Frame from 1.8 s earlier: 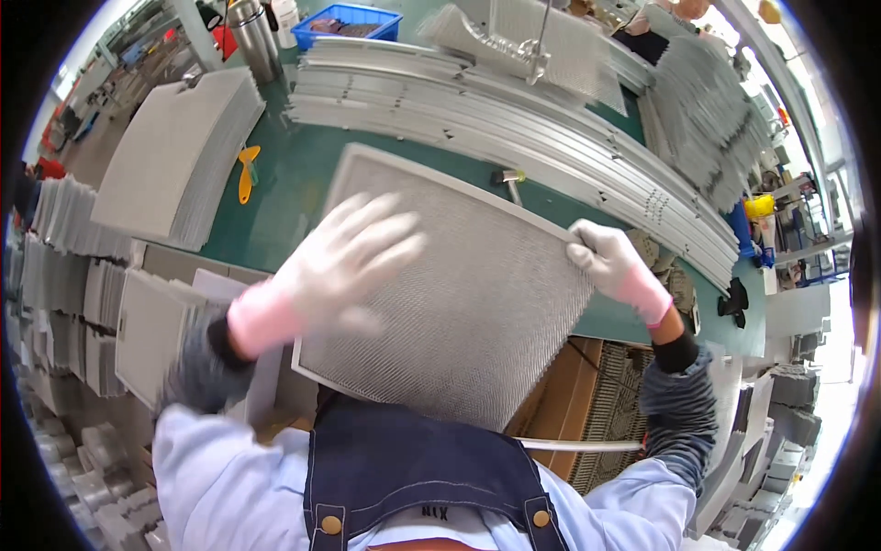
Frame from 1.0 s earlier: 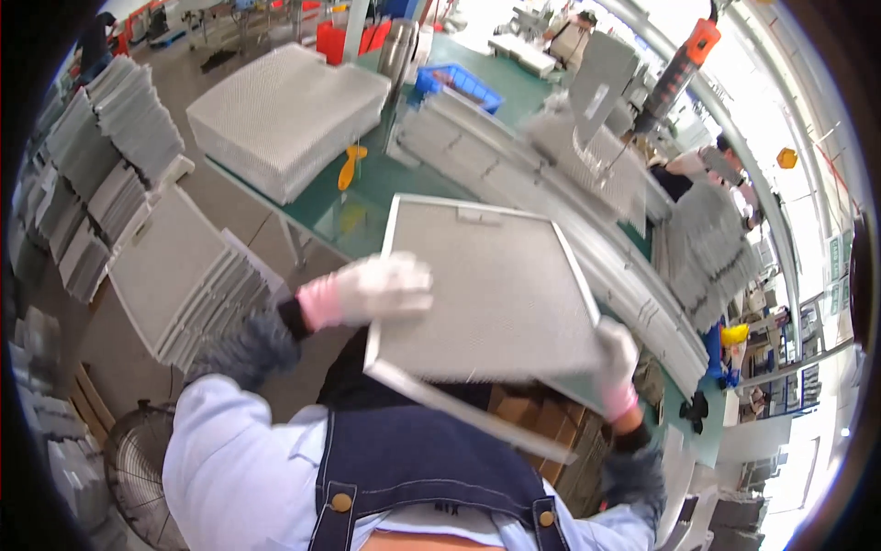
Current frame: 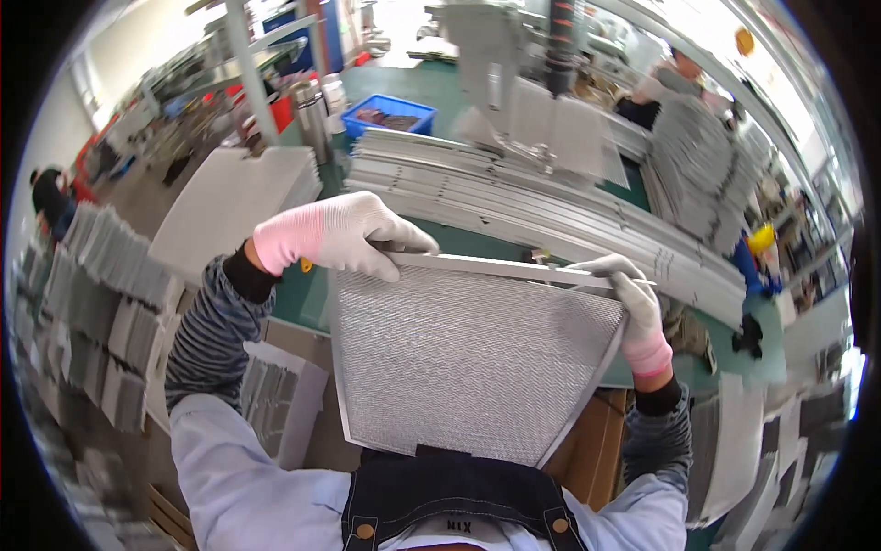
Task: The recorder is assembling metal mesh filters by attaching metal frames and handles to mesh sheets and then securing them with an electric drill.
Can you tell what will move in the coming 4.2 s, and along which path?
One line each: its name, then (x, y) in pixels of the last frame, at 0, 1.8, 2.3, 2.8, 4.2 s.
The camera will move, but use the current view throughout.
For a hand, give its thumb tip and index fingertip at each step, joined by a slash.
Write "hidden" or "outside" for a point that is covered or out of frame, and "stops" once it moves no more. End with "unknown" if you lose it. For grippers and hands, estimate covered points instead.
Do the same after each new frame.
framed metal mesh filter: (468, 355) (478, 339) (446, 218) (422, 180) (424, 187)
small hammer with black grip: (538, 256) (538, 256) (538, 256) (553, 313) (576, 158)
left hand: (389, 283)/(437, 255) (373, 373)/(370, 393) (429, 150)/(417, 119) (537, 223)/(523, 154) (537, 191)/(520, 174)
right hand: (619, 273)/(583, 270) (602, 250)/(578, 245) (568, 192)/(564, 195) (540, 267)/(545, 264) (580, 176)/(568, 172)

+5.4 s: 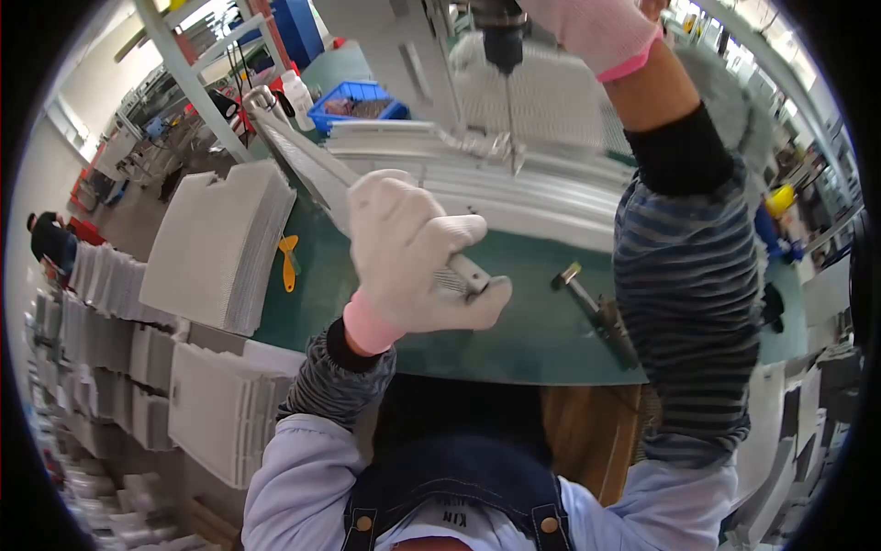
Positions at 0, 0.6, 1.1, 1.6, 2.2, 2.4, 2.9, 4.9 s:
framed metal mesh filter: (344, 193) (381, 205) (374, 199) (371, 204) (358, 207) (365, 198) (381, 190) (417, 353)
electric drill with screw feeder: (500, 21) hidden hidden hidden outside outside outside hidden
left hand: (491, 271)/(475, 231) (548, 228)/(541, 191) (557, 232)/(534, 204) (557, 234)/(532, 214) (556, 249)/(541, 210) (558, 241)/(535, 211) (569, 250)/(546, 228) (363, 276)/(351, 261)

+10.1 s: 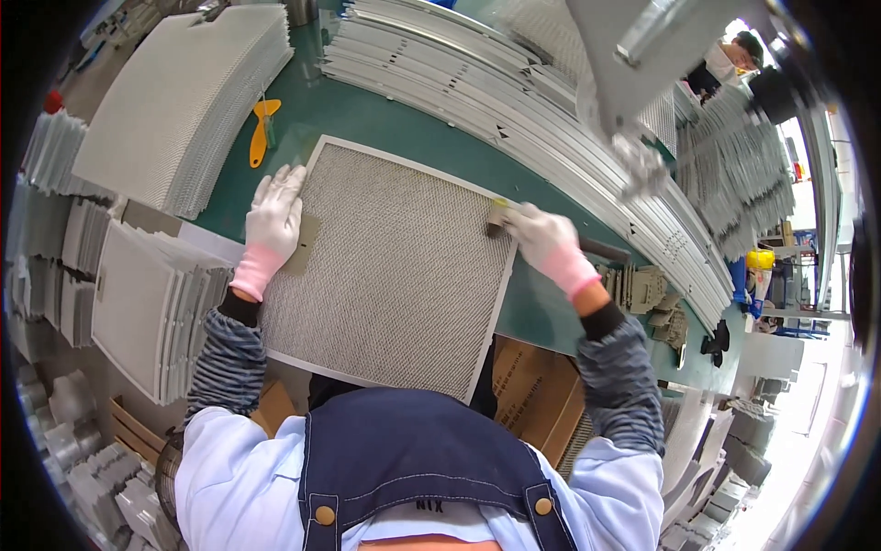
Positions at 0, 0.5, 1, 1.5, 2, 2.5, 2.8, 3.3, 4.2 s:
framed metal mesh filter: (390, 269) (411, 267) (602, 255) (665, 303) (442, 141) (119, 330) (110, 305) stops
small hammer with black grip: (551, 237) (612, 297) stops
left hand: (296, 198)/(302, 169) (286, 304)/(292, 304) (474, 153)/(472, 145) (557, 247)/(575, 227) (135, 194)/(133, 155) (132, 374)/(133, 375) (117, 343)/(116, 350) (278, 12)/outside (280, 44)/(268, 12)
right hand: (504, 226)/(501, 217) (458, 390)/(466, 337) (579, 354)/(579, 343) (577, 345)/(581, 329) (576, 314)/(575, 298) (572, 288)/(568, 282) (575, 288)/(569, 284) (616, 173)/(614, 166) (679, 111)/(686, 82)

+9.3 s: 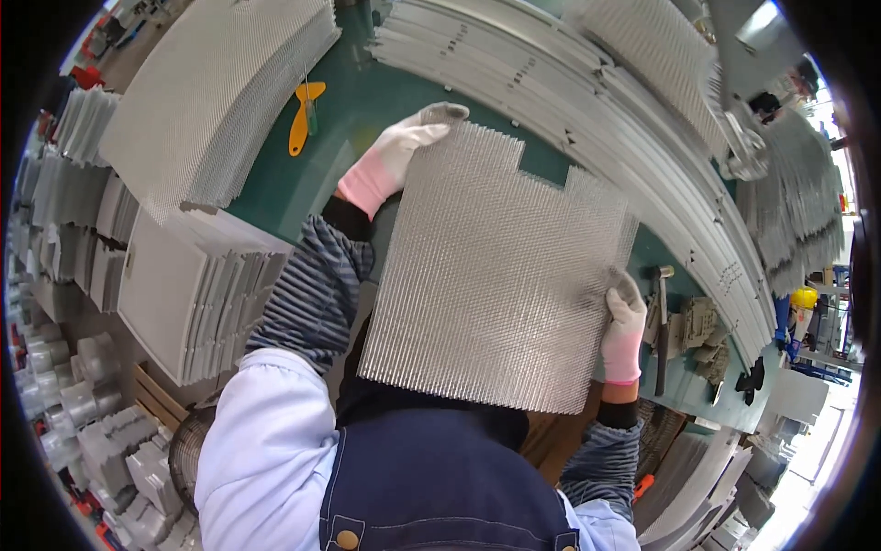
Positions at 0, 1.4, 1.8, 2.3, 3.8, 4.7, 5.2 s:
notched mesh sheet: (493, 273) (501, 395) (507, 344) (487, 334) (477, 335) (480, 346) (474, 351)
thin notched mesh sheet: (493, 273) (501, 395) (507, 344) (487, 334) (477, 335) (480, 346) (474, 351)
thin notched mesh sheet: (493, 273) (526, 420) (533, 359) (500, 339) (485, 338) (495, 351) (489, 358)
olive-gray filter handle: hidden hidden (692, 304) (641, 243) (536, 218) (528, 247) (518, 258)
left hand: (446, 121)/(468, 115) (481, 267)/(497, 229) (523, 270)/(528, 254) (522, 279)/(569, 251) (519, 283)/(553, 264) (490, 243)/(499, 229) (495, 238)/(507, 227)
right hand: (611, 288)/(611, 267) (599, 333)/(599, 320) (687, 313)/(701, 300) (651, 249)/(648, 213) (550, 227)/(544, 222) (547, 255)/(529, 233) (525, 288)/(528, 262)

